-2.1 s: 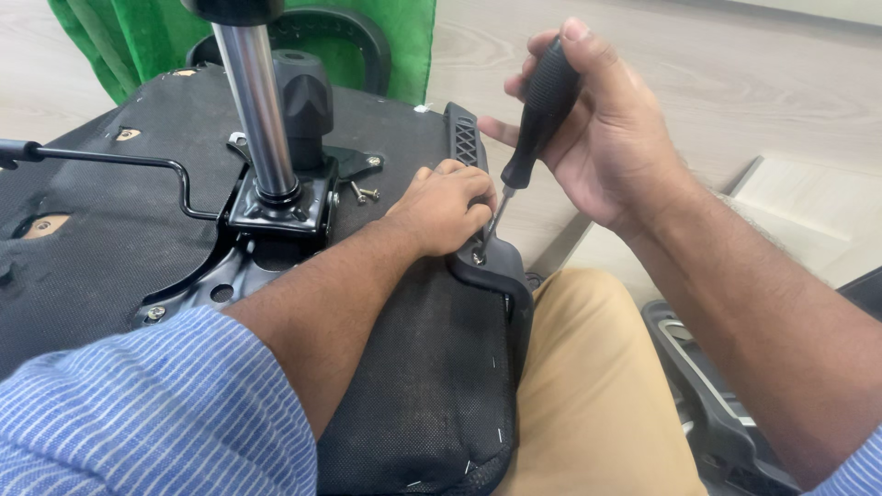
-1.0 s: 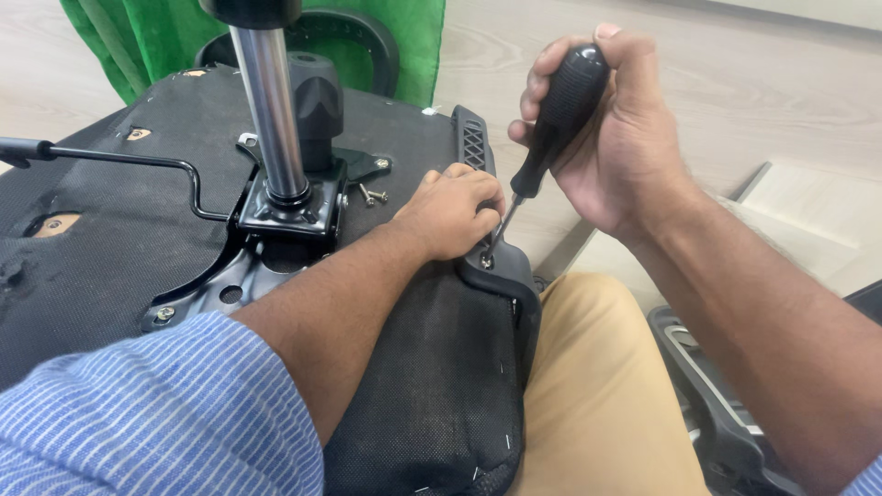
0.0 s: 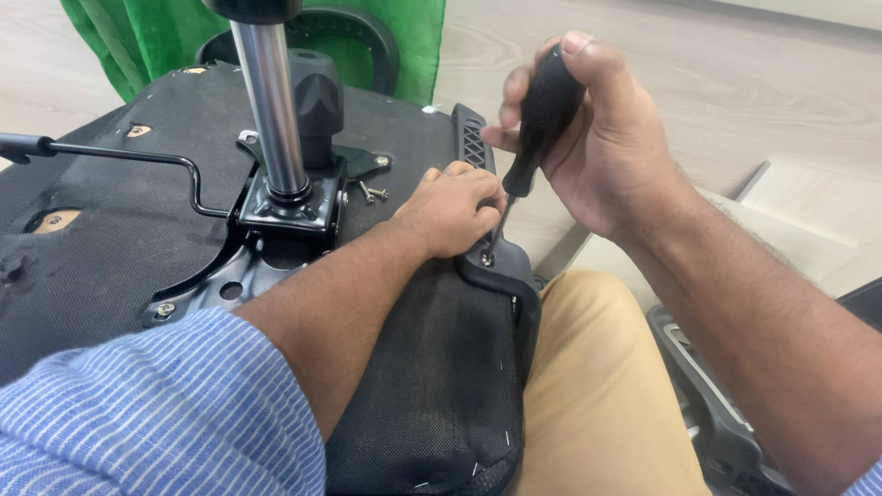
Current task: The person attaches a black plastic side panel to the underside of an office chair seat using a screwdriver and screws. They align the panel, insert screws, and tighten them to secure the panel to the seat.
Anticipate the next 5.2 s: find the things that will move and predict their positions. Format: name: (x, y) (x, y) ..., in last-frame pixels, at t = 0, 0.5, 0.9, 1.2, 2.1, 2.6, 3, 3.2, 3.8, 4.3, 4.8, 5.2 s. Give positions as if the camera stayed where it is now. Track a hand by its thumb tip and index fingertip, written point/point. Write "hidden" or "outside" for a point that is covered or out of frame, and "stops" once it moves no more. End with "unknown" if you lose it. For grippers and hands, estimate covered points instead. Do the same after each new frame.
black-handled screwdriver: (529, 154) (533, 153) (531, 153) (528, 153) (537, 158) (537, 157) (530, 158) (531, 158) (542, 168) (557, 163) (556, 187) (572, 193)
black office chair seat: (278, 262) (278, 262) (278, 262) (278, 262) (278, 262) (278, 262) (278, 262) (278, 262) (278, 262) (296, 261) (286, 274) (270, 264)
black plastic side panel: (500, 260) (500, 260) (500, 260) (500, 260) (500, 260) (500, 260) (500, 260) (500, 260) (500, 260) (515, 245) (511, 256) (507, 260)
silver screw: (487, 258) (486, 259) (486, 259) (486, 260) (488, 259) (486, 261) (487, 262) (490, 264) (509, 277) (515, 275) (518, 302) (517, 308)
left hand: (493, 213)/(498, 212) (493, 214)/(498, 212) (491, 213)/(497, 213) (492, 213)/(495, 213) (493, 213)/(497, 212) (492, 214)/(497, 213) (494, 213)/(498, 213) (493, 216)/(498, 211) (489, 271)/(484, 251) (440, 489)/outside (426, 460)/(446, 444) (401, 465)/(415, 440)
right hand: (576, 46)/(534, 66) (593, 43)/(544, 69) (600, 42)/(530, 61) (586, 41)/(523, 66) (611, 36)/(541, 74) (622, 31)/(537, 56) (595, 42)/(537, 66) (588, 39)/(541, 70) (604, 46)/(550, 70) (629, 38)/(572, 63) (631, 63)/(569, 78) (679, 68)/(594, 88)

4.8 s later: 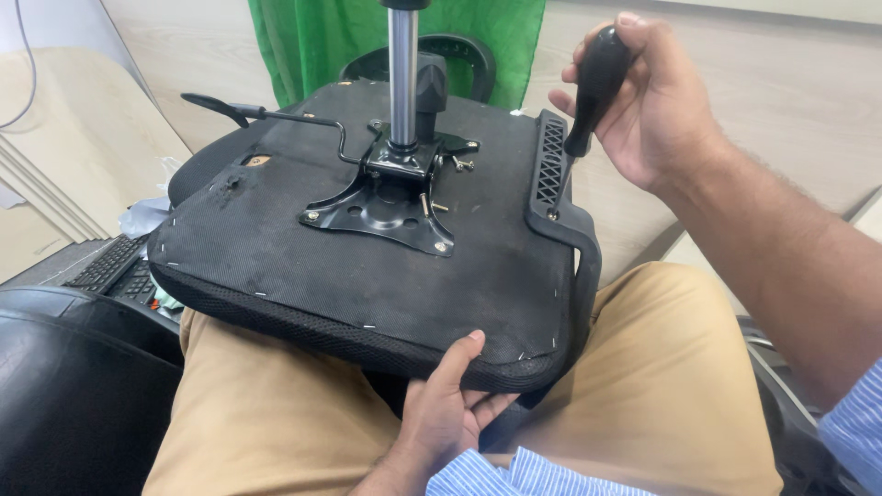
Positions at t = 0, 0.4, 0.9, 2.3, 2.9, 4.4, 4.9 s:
silver screw: (553, 214) (551, 216) (554, 220) (551, 203) (552, 199) stops
left hand: (471, 332)/(490, 348) (451, 321)/(465, 333) (446, 323)/(463, 337) (440, 332)/(460, 356) (560, 207)/(551, 187) (556, 220)/(547, 209) (555, 217)/(546, 211)
right hand: (631, 23)/(594, 42) (658, 20)/(609, 45) (620, 28)/(595, 47) (640, 34)/(602, 62) (609, 49)/(598, 60) (622, 45)/(589, 71) (627, 37)/(569, 80)

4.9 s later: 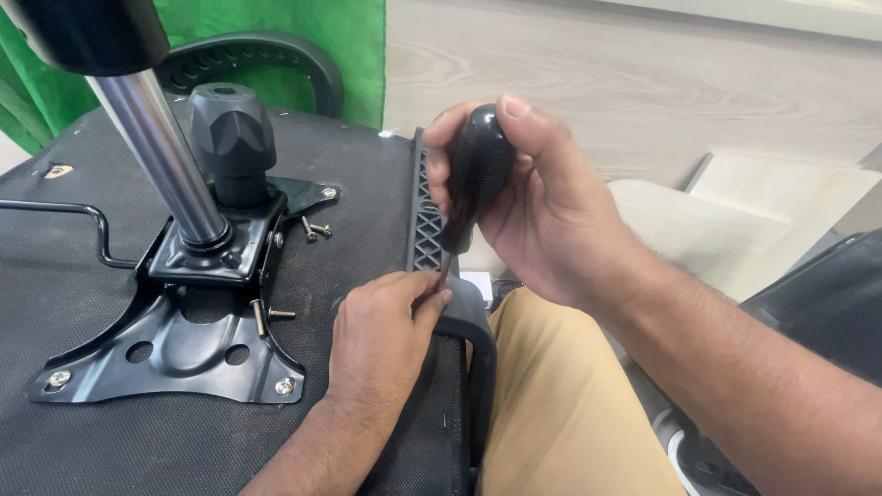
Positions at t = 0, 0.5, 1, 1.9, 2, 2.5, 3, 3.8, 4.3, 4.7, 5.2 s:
black-handled screwdriver: (463, 209) (464, 206) (435, 217) (446, 218) (446, 218) (455, 209) (421, 233) (435, 220) (450, 211) (436, 221) (453, 205)
right hand: (514, 94)/(435, 146) (507, 81)/(460, 132) (457, 98)/(401, 147) (492, 90)/(405, 156) (485, 99)/(408, 163) (473, 104)/(463, 123) (422, 113)/(377, 176) (455, 109)/(418, 133) (492, 79)/(427, 149) (473, 113)/(412, 137) (474, 84)/(451, 113)

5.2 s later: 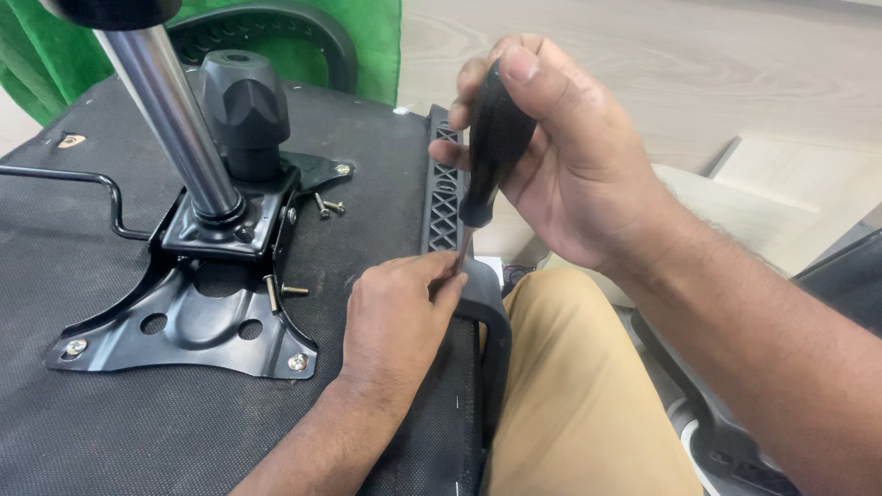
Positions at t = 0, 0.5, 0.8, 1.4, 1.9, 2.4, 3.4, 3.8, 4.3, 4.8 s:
black-handled screwdriver: (485, 179) (477, 180) (465, 190) (474, 178) (473, 179) (495, 175) (589, 160) (535, 258) (480, 283) (311, 249)
silver screw: (455, 273) (453, 272) (451, 274) (448, 275) (448, 276) (444, 280) (450, 294) stops
silver screw: (295, 291) (295, 291) (295, 291) (295, 291) (295, 291) (295, 291) (295, 291) (295, 291) (284, 288) (272, 285)
left hand: (461, 277)/(451, 258) (461, 274)/(450, 257) (460, 275)/(449, 260) (456, 272)/(447, 256) (454, 275)/(451, 253) (470, 292)/(448, 253) (466, 320)/(439, 261) (459, 322)/(434, 257) (378, 337)/(367, 305) (251, 323)/(234, 305)
right hand: (517, 46)/(486, 82) (525, 51)/(458, 99) (469, 80)/(465, 91) (527, 22)/(459, 95) (527, 28)/(459, 79) (578, 10)/(509, 76) (591, 57)/(596, 70) (488, 191)/(480, 206) (378, 231)/(393, 222) (311, 285)/(319, 245)

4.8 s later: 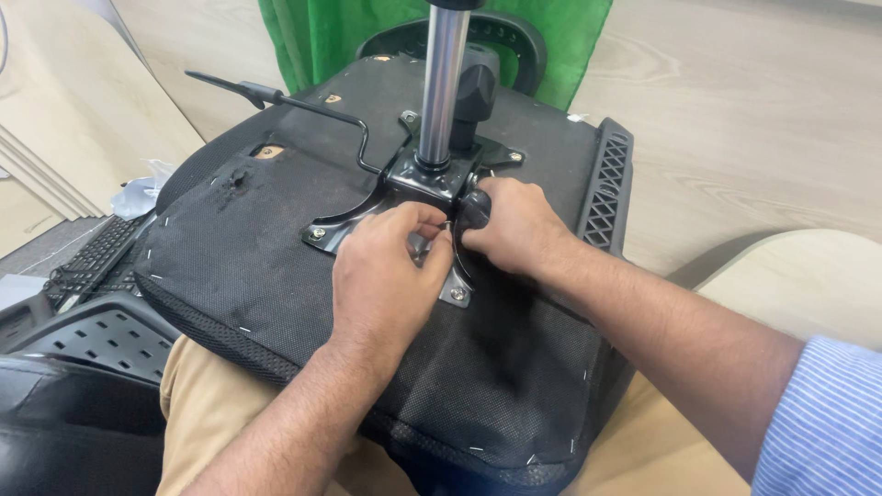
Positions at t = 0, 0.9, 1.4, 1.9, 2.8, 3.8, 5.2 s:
black-handled screwdriver: (475, 211) (619, 242) (676, 232) (664, 243) (668, 239) (671, 255) (665, 255)
black plastic side panel: (602, 252) (602, 252) (597, 271) (597, 274) (594, 273) (594, 283) (592, 281)
silver screw: (448, 226) (540, 178) (613, 179) (599, 197) (593, 195) (592, 203) (597, 196)
left hand: (445, 237)/(436, 222) (543, 184)/(538, 175) (581, 227)/(565, 203) (576, 224)/(567, 206) (575, 222)/(565, 208) (590, 211)/(592, 190) (591, 223)/(590, 193)
right hand: (470, 237)/(480, 210) (557, 168)/(561, 170) (619, 177)/(628, 172) (604, 200)/(603, 191) (605, 200)/(601, 193) (615, 214)/(597, 200) (623, 188)/(607, 195)

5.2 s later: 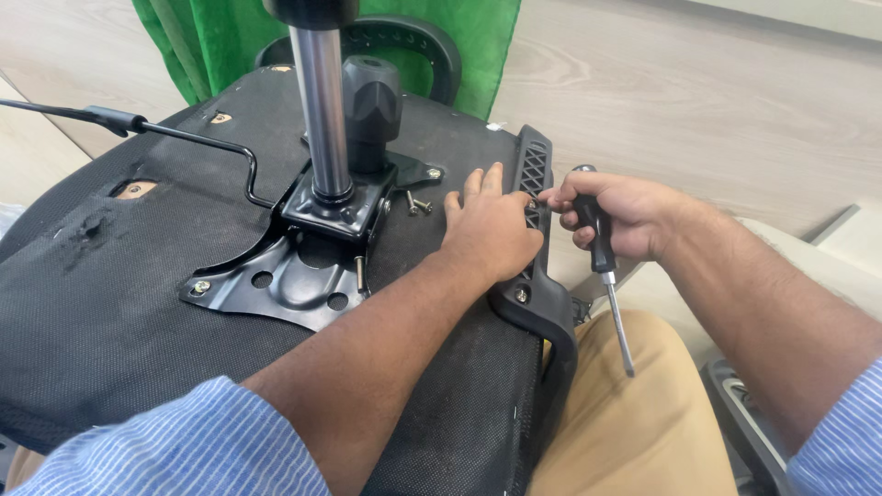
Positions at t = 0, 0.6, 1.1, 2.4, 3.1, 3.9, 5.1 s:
left hand: (529, 236)/(526, 201) (527, 233)/(520, 197) (527, 234)/(515, 196) (532, 237)/(524, 201) (531, 235)/(523, 197) (532, 235)/(527, 206) (511, 199)/(505, 189)
right hand: (558, 196)/(544, 203) (553, 204)/(536, 205) (556, 206)/(534, 208) (549, 202)/(556, 207) (537, 204)/(545, 210) (540, 202)/(541, 206) (536, 215)/(532, 211)

